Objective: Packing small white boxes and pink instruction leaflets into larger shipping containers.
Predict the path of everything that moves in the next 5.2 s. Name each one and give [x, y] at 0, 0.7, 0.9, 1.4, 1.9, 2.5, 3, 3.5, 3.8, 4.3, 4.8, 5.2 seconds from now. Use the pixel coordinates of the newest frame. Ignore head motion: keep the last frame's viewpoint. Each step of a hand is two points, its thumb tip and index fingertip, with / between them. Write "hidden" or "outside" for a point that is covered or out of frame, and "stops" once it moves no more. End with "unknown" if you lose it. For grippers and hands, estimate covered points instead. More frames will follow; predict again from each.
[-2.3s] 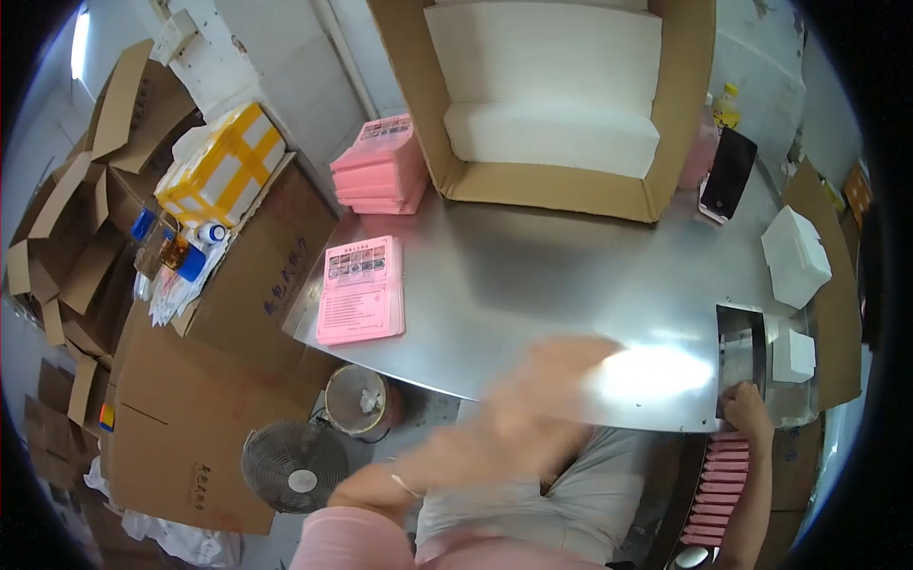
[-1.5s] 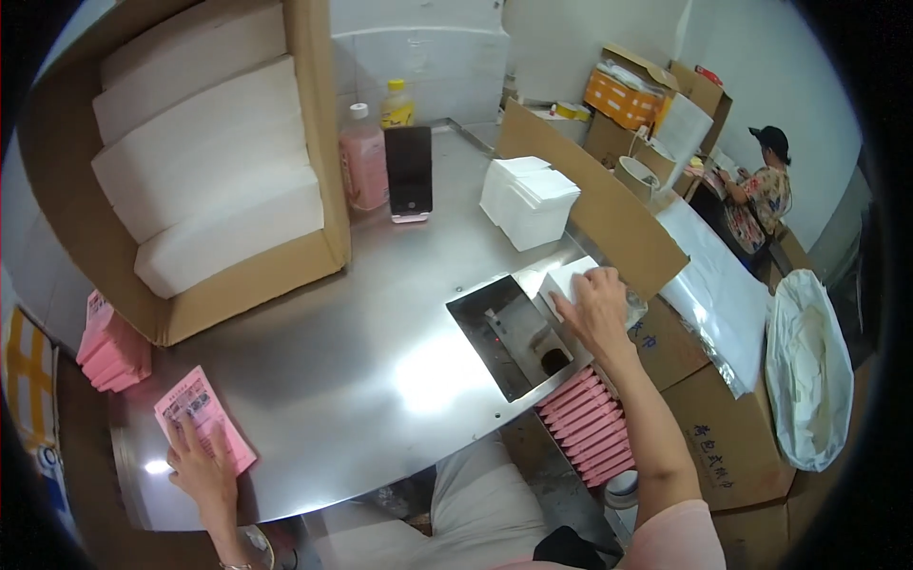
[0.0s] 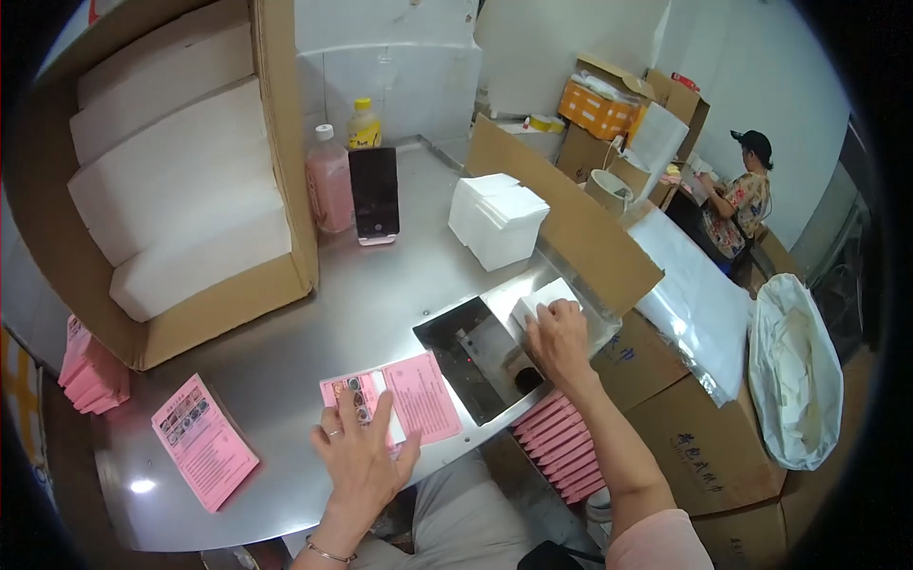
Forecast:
pink printed sleeve: [389, 403] [419, 401] [416, 371] [486, 342] hidden hidden hidden hidden hidden hidden hidden hidden
pink printed sleeve: [204, 440] [204, 440] [204, 440] [203, 432] [374, 418] [409, 393] [412, 408] [422, 395] [465, 364] [501, 356] hidden hidden
pink printed sleeve: hidden hidden hidden hidden [211, 443] [211, 443] [211, 443] [211, 443] [211, 443] [243, 426] [242, 430] [239, 399]
folded white tissues: [545, 304] [417, 449] hidden hidden hidden hidden hidden hidden hidden hidden hidden hidden
folded white tissues: hidden hidden hidden hidden hidden [547, 314] [544, 309] [435, 399] hidden hidden hidden hidden
folded white tissues: hidden hidden hidden hidden hidden hidden hidden [546, 317] [546, 317] [530, 305] [508, 202] [510, 210]
left hand: [410, 436]/[380, 404] [419, 453]/[404, 403] [413, 449]/[409, 394] [191, 461]/[181, 449] [386, 437]/[376, 436] [435, 442]/[402, 392] [438, 436]/[412, 406] [440, 449]/[422, 390] [392, 464]/[388, 435] [251, 444]/[224, 432] [254, 456]/[241, 446] [264, 437]/[256, 433]
right hand: [535, 321]/[539, 309] [428, 476]/[409, 455] [416, 392]/[413, 370] [530, 326]/[535, 317] [539, 323]/[537, 310] [406, 427]/[391, 405] [536, 325]/[536, 319] [425, 428]/[417, 406] [461, 373]/[466, 373] [530, 318]/[535, 314] [500, 218]/[509, 217] [506, 224]/[511, 227]

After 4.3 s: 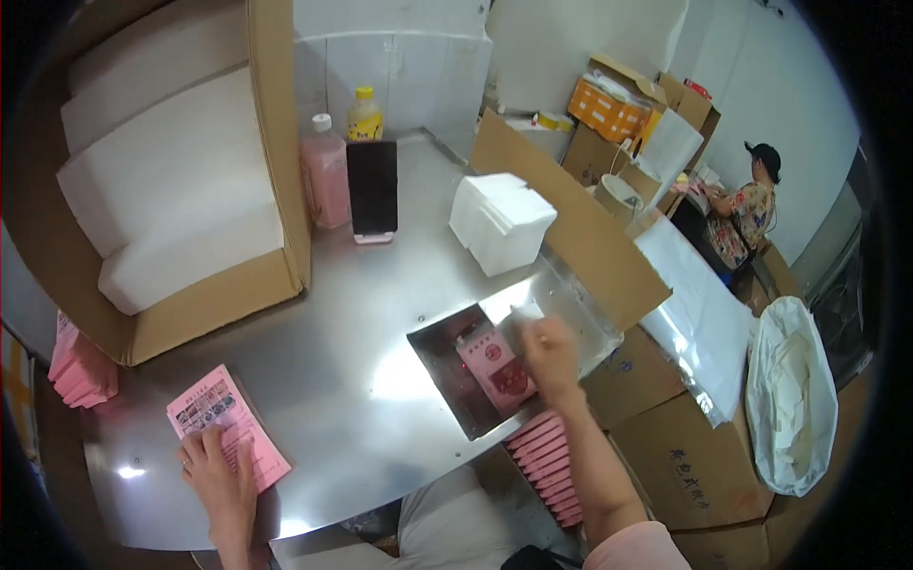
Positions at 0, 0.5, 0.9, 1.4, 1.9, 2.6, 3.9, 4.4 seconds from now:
pink printed sleeve: [228, 432] [227, 436] [223, 407] [390, 412] [385, 413] [374, 412] [457, 367] [496, 368]
tall bundle of white tissues: [502, 222] [502, 222] [502, 222] [502, 222] [482, 223] [526, 284] stops
folded white tissues: [528, 316] [511, 206] [512, 214] [408, 460] [382, 412] hidden hidden hidden
left hand: [237, 448]/[210, 435] [240, 460]/[227, 451] [250, 443]/[242, 440] [405, 469]/[377, 414] [406, 453]/[388, 416] [405, 446]/[368, 423] [368, 479]/[371, 437] [238, 455]/[233, 446]
right hand: [527, 328]/[532, 325] [501, 222]/[510, 221] [507, 228]/[512, 230] [422, 462]/[395, 445] [493, 205]/[491, 198] [524, 242]/[525, 233] [451, 382]/[455, 373] [535, 302]/[542, 297]

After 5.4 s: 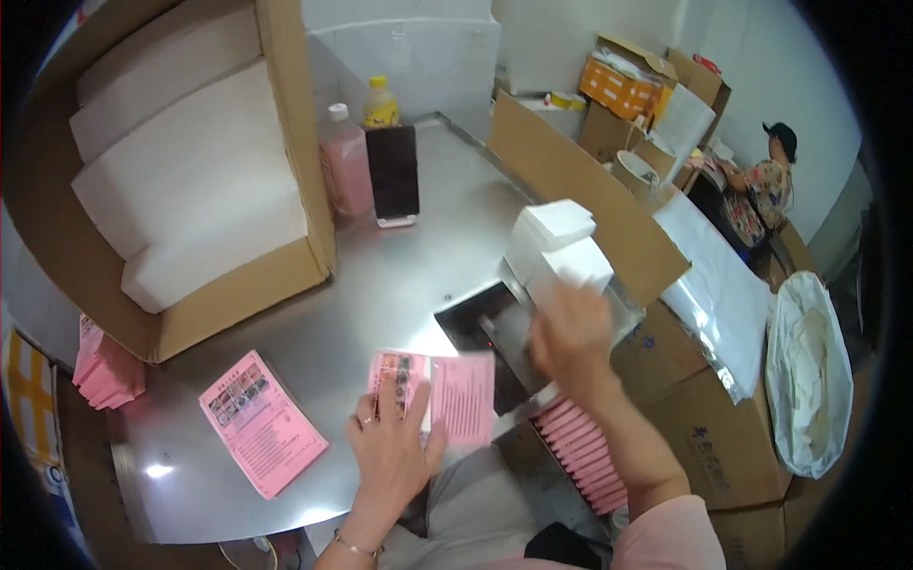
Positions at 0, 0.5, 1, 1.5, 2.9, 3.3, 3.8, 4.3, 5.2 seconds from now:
pink printed sleeve: [431, 398] [454, 395] [443, 365] [507, 325] hidden hidden hidden hidden hidden
pink printed sleeve: [262, 423] [262, 423] [262, 423] [264, 415] [431, 388] [446, 388] [456, 397] [454, 370] [480, 351]
folded white tissues: hidden hidden [576, 268] [578, 267] [427, 385] hidden hidden hidden hidden
folded white tissues: hidden hidden hidden hidden [578, 268] [579, 268] [449, 424] [438, 369] hidden
left hand: [450, 434]/[432, 390] [460, 429]/[436, 399] [459, 440]/[458, 378] [267, 447]/[255, 433] [456, 417]/[428, 380] [468, 429]/[425, 393] [451, 442]/[442, 396] [448, 415]/[433, 381] [450, 456]/[450, 412]
right hand: [536, 325]/[535, 298] [576, 285]/[576, 272] [451, 393]/[443, 371] [559, 295]/[564, 279] [567, 284]/[572, 273] [570, 286]/[572, 286] [485, 425]/[461, 403] [460, 388]/[444, 359] [487, 366]/[488, 356]

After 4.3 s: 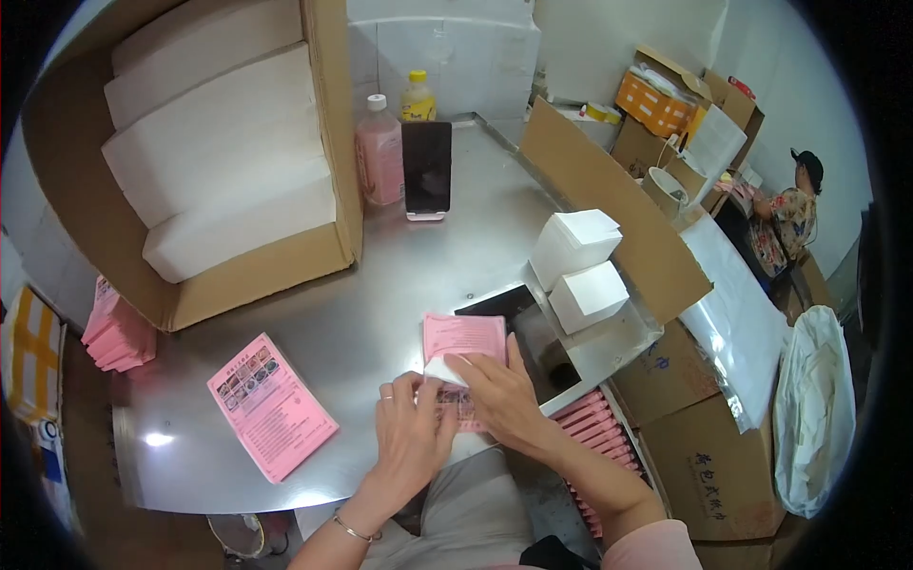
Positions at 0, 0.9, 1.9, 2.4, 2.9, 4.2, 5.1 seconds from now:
pink printed sleeve: [464, 370] [489, 355] [544, 376] hidden hidden hidden hidden
pink printed sleeve: [272, 408] [272, 408] [477, 406] [447, 403] [461, 396] [558, 363] [558, 363]
pink printed sleeve: hidden hidden [275, 404] [275, 404] [275, 404] [288, 385] [431, 407]
folded white tissues: [595, 288] [595, 288] [574, 302] [441, 395] hidden hidden hidden
folded white tissues: hidden hidden hidden hidden hidden [587, 295] [430, 397]
left hand: [452, 416]/[442, 380] [450, 457]/[456, 412] [462, 447]/[467, 426] [459, 439]/[438, 392] [469, 439]/[435, 404] [300, 421]/[297, 411] [452, 438]/[431, 390]
right hand: [467, 390]/[454, 359] [495, 371]/[497, 361] [570, 335]/[566, 309] [484, 408]/[480, 389] [578, 310]/[579, 305] [577, 309]/[580, 308] [474, 400]/[469, 376]

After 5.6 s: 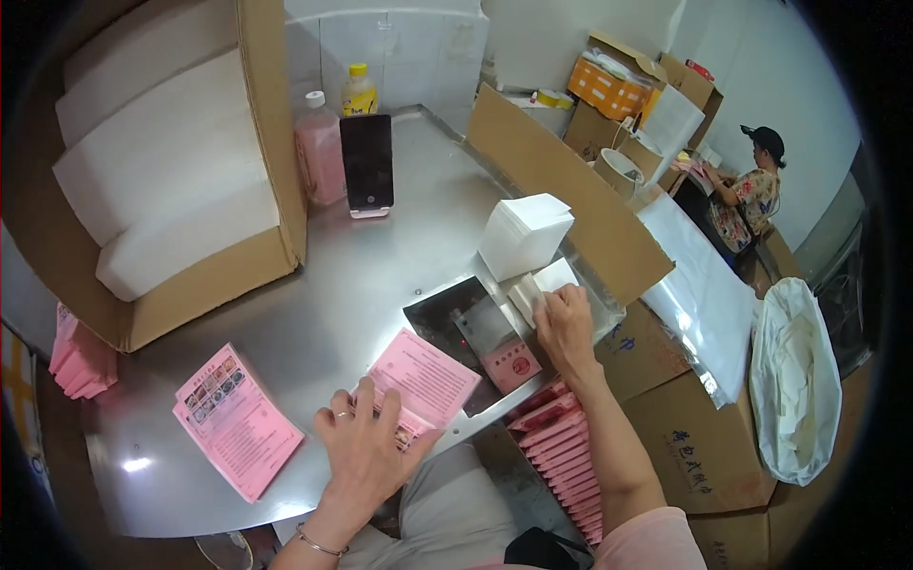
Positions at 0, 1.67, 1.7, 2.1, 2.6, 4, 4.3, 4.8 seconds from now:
pink printed sleeve: [509, 363] [449, 309] [426, 323] [369, 429] [384, 420] [342, 403] stops
pink printed sleeve: [409, 396] [261, 383] [260, 385] [264, 398] stops
row of pink tissue packets: [564, 460] [564, 460] [564, 460] [564, 460] [564, 460] [598, 475] [606, 476] [596, 460]
left hand: [422, 430]/[390, 401] [280, 417]/[267, 381] [278, 417]/[265, 382] [345, 458]/[349, 437] [378, 468]/[380, 431] [554, 459]/[550, 416] [557, 446]/[547, 402] [550, 435]/[539, 390]
right hand: [542, 303]/[543, 300] [449, 337]/[441, 319] [435, 363]/[426, 341] [416, 467]/[412, 434] [421, 461]/[412, 420] [602, 530]/[607, 534] [605, 523]/[606, 524] [592, 517]/[596, 513]

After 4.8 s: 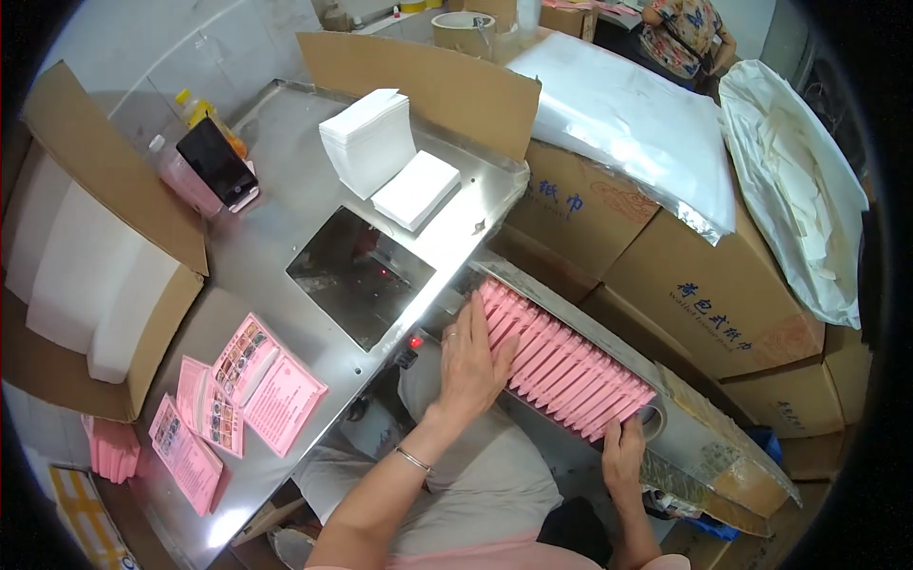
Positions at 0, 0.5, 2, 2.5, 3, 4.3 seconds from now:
pink printed sleeve: [268, 383] [268, 383] [316, 385] [325, 389] [338, 403] [352, 368]
row of pink tissue packets: [562, 361] [539, 350] [544, 347] [543, 350] [508, 352] [541, 353]
left hand: [512, 341]/[474, 295] [446, 394]/[434, 354] [331, 401]/[315, 365] [324, 416]/[327, 386] [347, 454]/[321, 420] [368, 400]/[367, 358]
right hand: [609, 420]/[617, 412] [614, 412]/[613, 408] [619, 401]/[619, 402] [608, 419]/[615, 414] [406, 400]/[354, 388] [583, 444]/[591, 437]

